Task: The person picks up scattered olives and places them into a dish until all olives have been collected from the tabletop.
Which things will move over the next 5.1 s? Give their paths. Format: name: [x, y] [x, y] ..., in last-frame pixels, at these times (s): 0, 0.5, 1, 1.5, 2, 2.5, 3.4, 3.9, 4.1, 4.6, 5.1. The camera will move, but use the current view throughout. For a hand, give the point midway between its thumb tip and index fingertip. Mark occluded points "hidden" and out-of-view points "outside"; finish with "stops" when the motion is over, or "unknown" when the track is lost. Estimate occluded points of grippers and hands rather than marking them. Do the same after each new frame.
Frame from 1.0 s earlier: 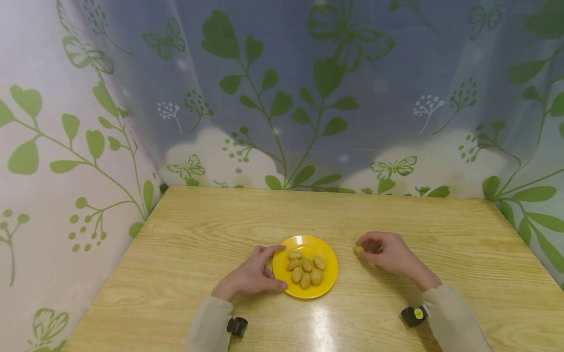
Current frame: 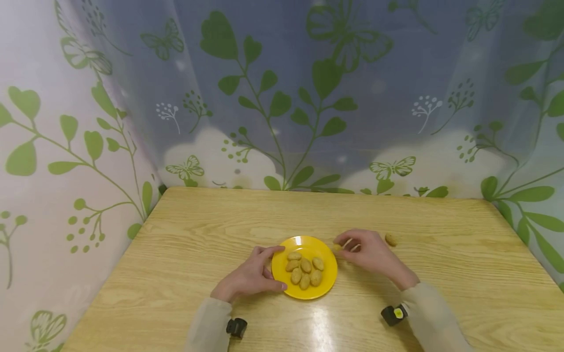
yellow-green olive: [337, 247] [326, 248] [317, 248] [309, 249] [303, 249] stops
right hand: [335, 246] [323, 246] [314, 248] [306, 247] [301, 248] [301, 248] [307, 247] [319, 245] [325, 244] [345, 242] [362, 241]

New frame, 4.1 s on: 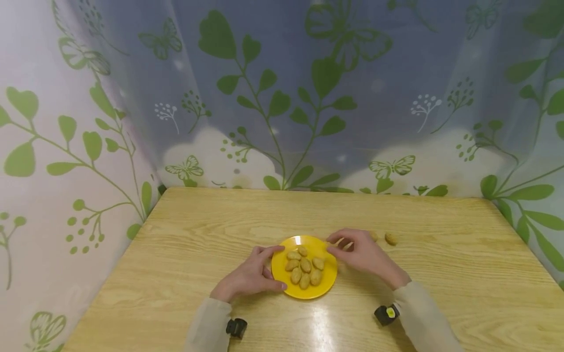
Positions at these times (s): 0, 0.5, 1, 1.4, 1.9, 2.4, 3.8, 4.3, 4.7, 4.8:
yellow-green olive: [390, 240] [390, 240] [390, 240] [390, 240] [390, 240] [395, 238] [389, 246] [376, 249] [365, 249] [362, 249]
right hand: [325, 243] [344, 241] [362, 240] [372, 239] [381, 237] [386, 238] [382, 244] [371, 245] [361, 247] [359, 247]

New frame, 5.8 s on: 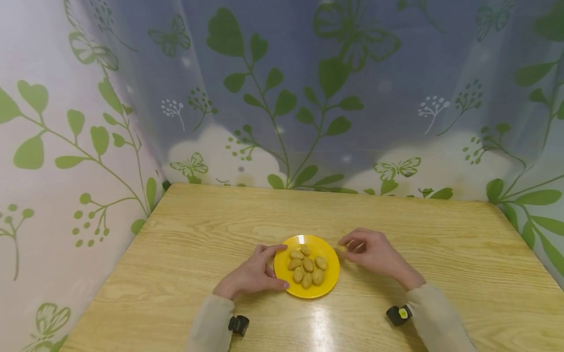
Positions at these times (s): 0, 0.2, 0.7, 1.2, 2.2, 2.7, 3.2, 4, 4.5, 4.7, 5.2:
yellow-green olive: [341, 249] [336, 248] [322, 250] [315, 249] [311, 253] stops
right hand: [339, 247] [333, 247] [320, 248] [312, 248] [309, 250] [315, 247] [325, 243] [351, 238] [364, 236] [368, 234] [374, 235]

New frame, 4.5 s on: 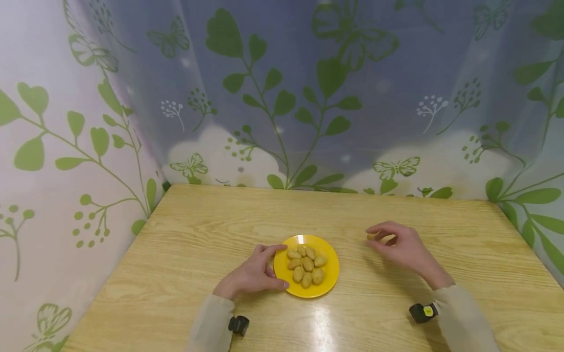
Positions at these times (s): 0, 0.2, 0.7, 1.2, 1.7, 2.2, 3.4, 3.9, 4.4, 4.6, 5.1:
yellow-green olive: [372, 237] [372, 237] [372, 237] [374, 236] [374, 236] [375, 239] [359, 249] [346, 249] [334, 247] [330, 248] [323, 249]
right hand: [363, 235] [368, 234] [373, 234] [371, 234] [370, 234] [370, 237] [356, 247] [345, 248] [331, 247] [328, 247] [322, 247]

